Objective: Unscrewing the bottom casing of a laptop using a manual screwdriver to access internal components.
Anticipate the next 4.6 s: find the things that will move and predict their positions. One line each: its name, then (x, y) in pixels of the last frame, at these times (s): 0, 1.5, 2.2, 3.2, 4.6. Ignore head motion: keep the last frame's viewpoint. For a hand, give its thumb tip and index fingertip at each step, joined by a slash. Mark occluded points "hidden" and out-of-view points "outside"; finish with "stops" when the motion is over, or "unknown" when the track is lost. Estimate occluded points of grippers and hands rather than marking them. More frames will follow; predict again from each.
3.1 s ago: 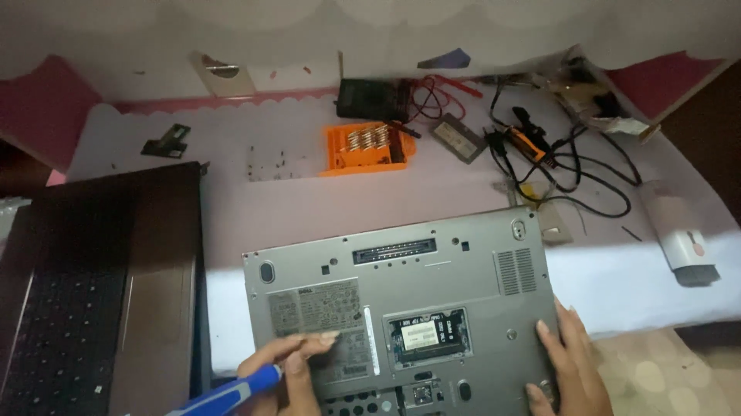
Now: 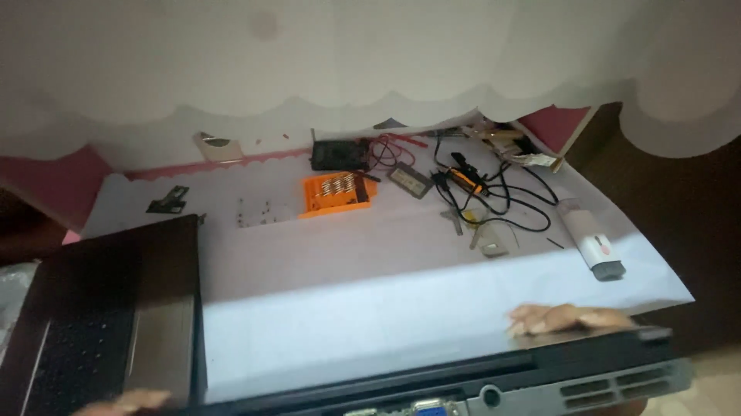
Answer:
silver Dell laptop: (417, 395) (342, 263) (367, 294) (362, 301) (362, 301)
blue-handled screwdriver: hidden (490, 274) outside outside outside
left hand: (138, 411)/(111, 360) (455, 238)/(460, 236) (472, 340)/(478, 318) (507, 315)/(495, 313) (505, 317)/(493, 314)
right hand: (564, 313)/(544, 310) (473, 316)/(535, 258) outside outside outside/(518, 411)

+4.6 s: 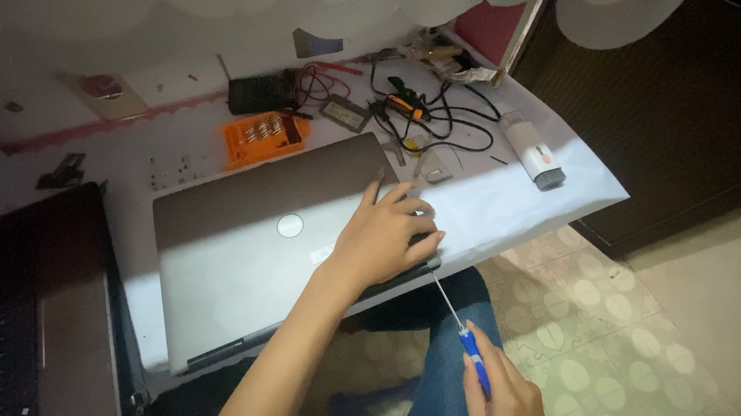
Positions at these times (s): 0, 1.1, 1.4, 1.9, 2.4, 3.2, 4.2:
left hand: (441, 238)/(432, 238) (438, 237)/(428, 237) (438, 237)/(428, 242) (441, 238)/(425, 245) (442, 238)/(428, 243) (460, 311)/(456, 312) (455, 307)/(447, 284)
right hand: (460, 362)/(466, 326) (460, 357)/(467, 320) (463, 354)/(469, 322) (469, 346)/(453, 349) (462, 338)/(463, 350) (454, 353)/(464, 326) (476, 369)/(457, 347)

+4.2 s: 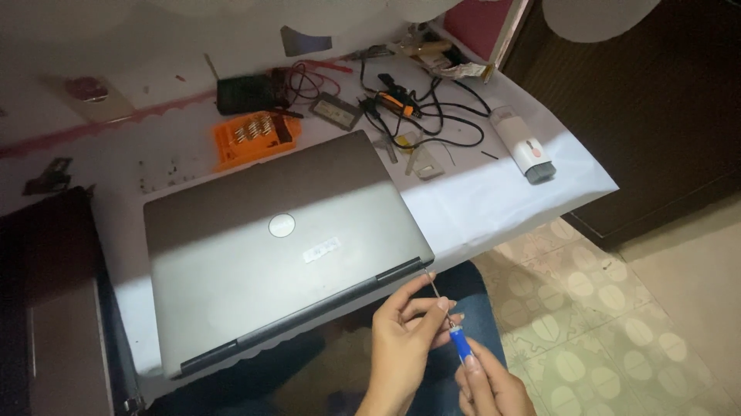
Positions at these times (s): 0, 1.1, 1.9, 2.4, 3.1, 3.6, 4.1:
left hand: (444, 300)/(436, 277) (453, 292)/(453, 279) (437, 284)/(445, 274) (442, 284)/(451, 282) (462, 312)/(460, 298) (476, 328)/(457, 285) (471, 329)/(453, 285)
right hand: (468, 361)/(449, 340) (464, 355)/(481, 343) (472, 347)/(448, 362) (473, 354)/(465, 334) (482, 355)/(469, 348) (479, 362)/(474, 350) (470, 362)/(466, 348)

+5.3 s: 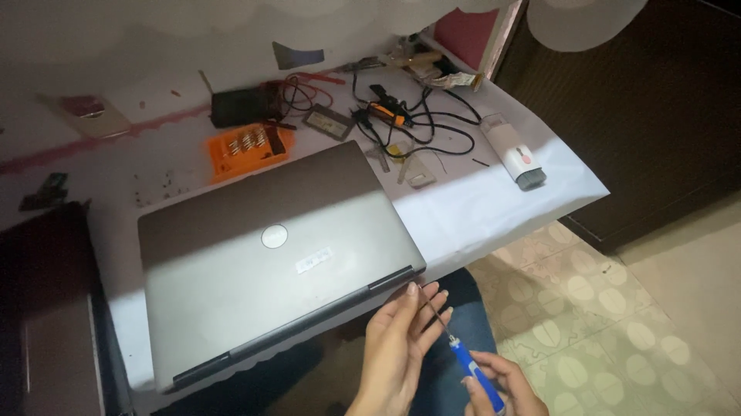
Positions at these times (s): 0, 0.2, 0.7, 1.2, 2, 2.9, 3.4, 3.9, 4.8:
blue-handled screwdriver: (456, 346) (454, 347) (454, 372) (491, 348) (510, 336) (493, 329) (492, 324) (494, 318) (412, 239)
left hand: (422, 304)/(424, 293) (414, 299)/(422, 297) (395, 313)/(403, 316) (291, 371)/(305, 367) (267, 367)/(282, 363) (238, 378)/(260, 382) (245, 376)/(267, 385) unknown
right hand: (466, 379)/(470, 354) (467, 385)/(470, 358) (476, 400)/(464, 371) (501, 381)/(498, 355) (524, 363)/(518, 345) (508, 353)/(500, 335) (507, 345)/(499, 331) (480, 339)/(479, 320) (396, 240)/(390, 213)

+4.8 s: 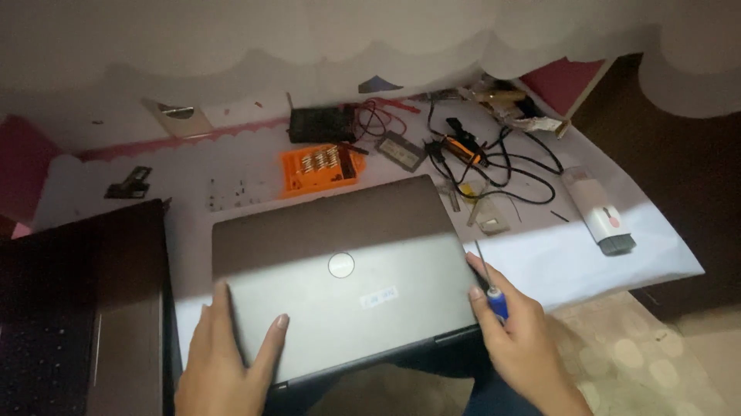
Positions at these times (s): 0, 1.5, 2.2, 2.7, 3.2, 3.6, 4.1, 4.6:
silver Dell laptop: (343, 281) (359, 268) stops
blue-handled screwdriver: (493, 292) (514, 267) (514, 267) (513, 267) (510, 269) (515, 269) stops
dark laptop base with black keyboard: (79, 318) (79, 318) (79, 318) (79, 318) (78, 326) (78, 332) (125, 324) (126, 264)
left hand: (284, 324)/(225, 281) (294, 194)/(301, 157) (318, 186)/(324, 148) (143, 241)/(120, 202) unknown
right hand: (478, 291)/(470, 258) (491, 262)/(477, 239) stops

